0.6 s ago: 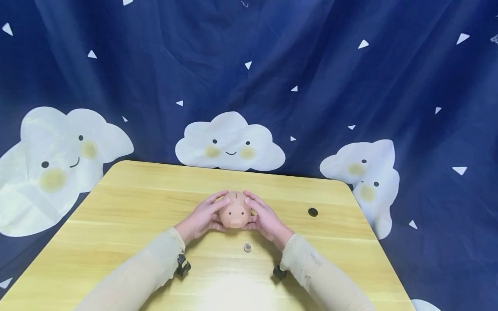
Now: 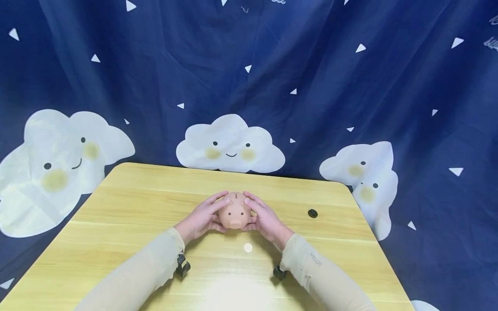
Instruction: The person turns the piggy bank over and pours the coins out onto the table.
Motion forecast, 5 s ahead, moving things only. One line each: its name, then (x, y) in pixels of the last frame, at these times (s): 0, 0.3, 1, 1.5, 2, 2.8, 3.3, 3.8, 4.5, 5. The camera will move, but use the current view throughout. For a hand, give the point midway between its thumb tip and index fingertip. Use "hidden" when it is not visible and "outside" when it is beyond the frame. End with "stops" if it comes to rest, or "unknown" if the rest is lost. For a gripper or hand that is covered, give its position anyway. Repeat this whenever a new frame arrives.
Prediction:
pink piggy bank: (236, 211) (236, 206) (237, 206) (237, 210) (238, 211) (236, 211) (236, 212) (241, 191) (237, 212) (237, 199)
left hand: (226, 196) (226, 192) (227, 189) (229, 192) (228, 196) (227, 196) (226, 196) (231, 186) (227, 196) (228, 184)
right hand: (243, 196) (244, 192) (244, 190) (246, 193) (246, 196) (244, 196) (244, 195) (250, 186) (245, 196) (247, 185)

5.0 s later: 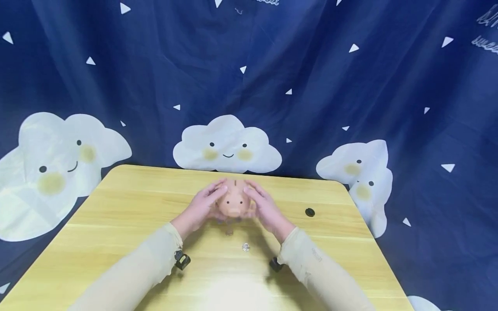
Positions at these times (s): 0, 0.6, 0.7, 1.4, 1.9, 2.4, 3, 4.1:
pink piggy bank: (234, 199) (233, 212) (234, 212) (235, 190) (233, 212) stops
left hand: (225, 184) (224, 198) (224, 199) (225, 184) (223, 198) stops
right hand: (243, 185) (242, 198) (242, 198) (246, 184) (241, 198) stops

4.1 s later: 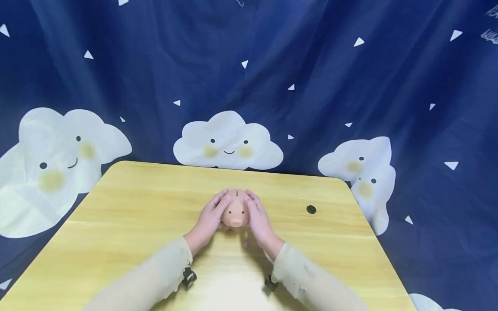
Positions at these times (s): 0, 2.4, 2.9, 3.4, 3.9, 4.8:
pink piggy bank: (236, 209) (238, 198) (233, 211) (233, 214) (233, 207) (234, 187)
left hand: (226, 193) (228, 182) (223, 197) (222, 199) (223, 191) (224, 174)

